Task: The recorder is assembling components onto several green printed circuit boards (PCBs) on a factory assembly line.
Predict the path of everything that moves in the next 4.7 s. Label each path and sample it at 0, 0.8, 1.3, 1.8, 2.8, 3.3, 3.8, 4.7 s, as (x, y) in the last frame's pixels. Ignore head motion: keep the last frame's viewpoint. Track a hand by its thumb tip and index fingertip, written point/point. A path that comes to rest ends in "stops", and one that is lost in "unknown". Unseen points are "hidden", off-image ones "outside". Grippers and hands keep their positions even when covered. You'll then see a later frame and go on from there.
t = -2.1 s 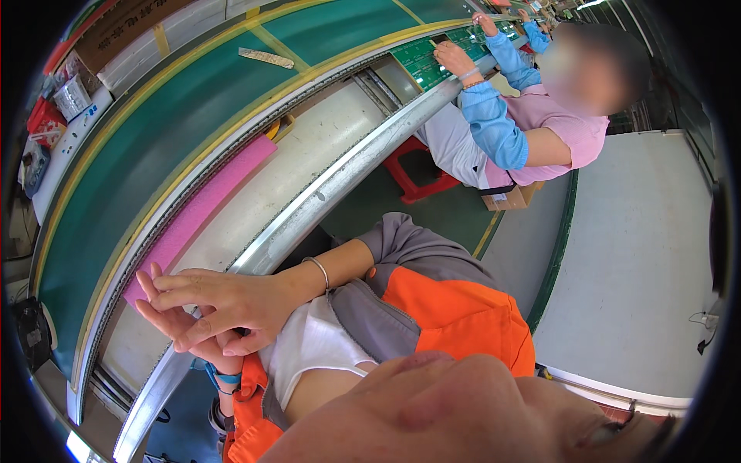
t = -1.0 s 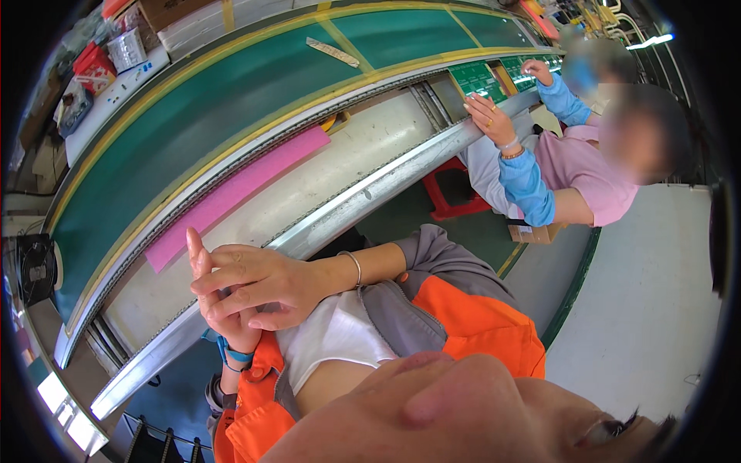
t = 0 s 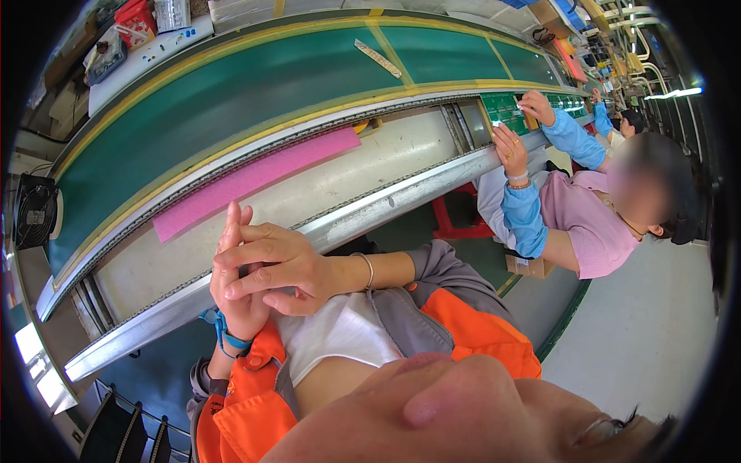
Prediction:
left hand: (266, 262)/(233, 216) (272, 257)/(235, 208) (273, 249)/(229, 202) (250, 259)/(223, 211) (220, 262)/(195, 215) (220, 264)/(192, 215) (256, 300)/(210, 225) (276, 242)/(229, 202)
right hand: (267, 294)/(236, 297) (267, 290)/(246, 296) (264, 283)/(241, 290) (261, 288)/(245, 292) (256, 300)/(243, 306) (256, 306)/(247, 316) (251, 306)/(244, 318) (274, 275)/(245, 251)

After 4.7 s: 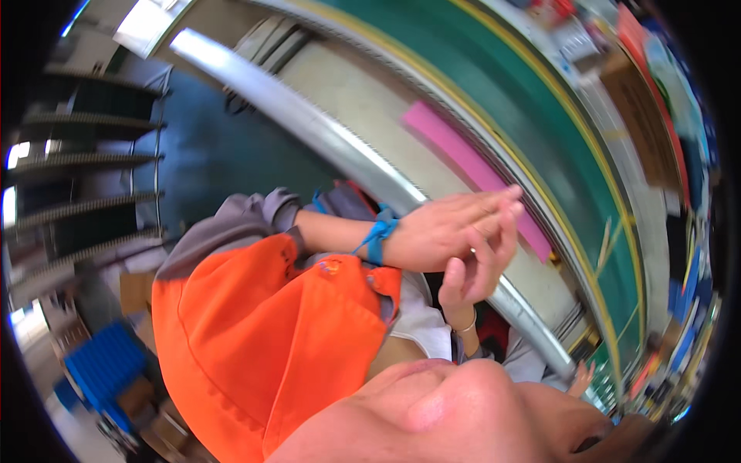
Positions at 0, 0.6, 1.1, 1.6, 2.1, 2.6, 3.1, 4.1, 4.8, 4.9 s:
left hand: (482, 253)/(519, 210) (488, 247)/(507, 234) (492, 234)/(517, 210) (492, 234)/(503, 222) (387, 112)/(396, 106) (395, 133)/(397, 121) (394, 137)/(394, 127) (391, 134)/(383, 135) stops
right hand: (457, 264)/(470, 230) (457, 227)/(473, 196) (496, 202)/(510, 178) (517, 208)/(532, 196) (501, 204)/(506, 195) (485, 205)/(483, 199) (478, 205)/(476, 199) (465, 203)/(469, 192) (477, 196)/(481, 184) (473, 199)/(478, 186)

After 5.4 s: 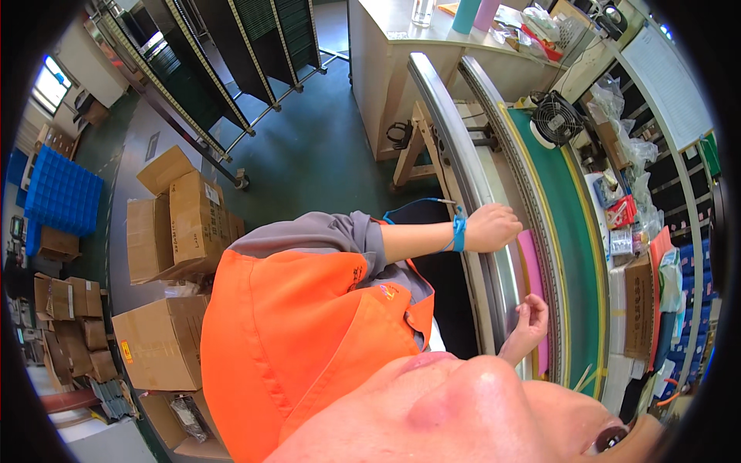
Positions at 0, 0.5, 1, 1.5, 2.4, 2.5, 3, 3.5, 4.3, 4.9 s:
left hand: (512, 236)/(510, 234) (522, 296)/(524, 291) (514, 309)/(522, 302) (518, 310)/(525, 304) stops
right hand: (525, 303)/(530, 297) (523, 301)/(520, 303) (522, 299)/(513, 310) (523, 296)/(514, 307) stops

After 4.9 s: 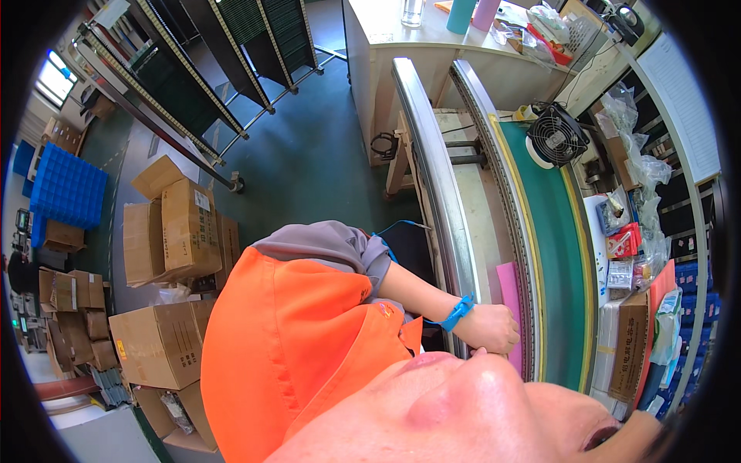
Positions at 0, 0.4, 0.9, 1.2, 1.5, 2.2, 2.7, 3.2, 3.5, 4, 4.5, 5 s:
blue grounding cord with metal clip: (418, 225) (418, 225) (418, 225) (418, 225) hidden hidden hidden (420, 230) (426, 233) (399, 229) hidden hidden
left hand: (491, 352)/(496, 344) (490, 352)/(495, 345) (491, 353)/(497, 346) (489, 355)/(495, 348) (482, 348)/(492, 343) (494, 297)/(512, 309) (402, 177)/(406, 175) (418, 204)/(417, 211) (413, 210)/(410, 214) (389, 211)/(379, 214) (472, 249)/(477, 247) (481, 309)/(486, 295)
right hand: (483, 346)/(481, 348) (482, 347)/(480, 350) (485, 347)/(483, 346) (480, 348)/(479, 349) (474, 343)/(478, 344) (467, 339)/(469, 341) (469, 323)/(468, 330) (468, 319)/(467, 328) (466, 330)/(467, 335) (472, 338)/(473, 342) (460, 328)/(496, 319) (438, 344)/(476, 318)

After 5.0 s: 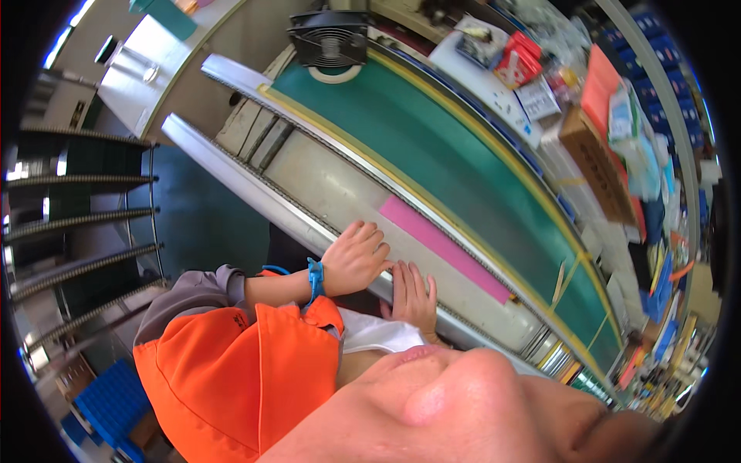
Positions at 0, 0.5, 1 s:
left hand: (388, 263)/(383, 247) (390, 262)/(384, 250) (163, 313)/(177, 303)
right hand: (384, 303)/(394, 266) (390, 298)/(399, 261) (306, 184)/(307, 172)

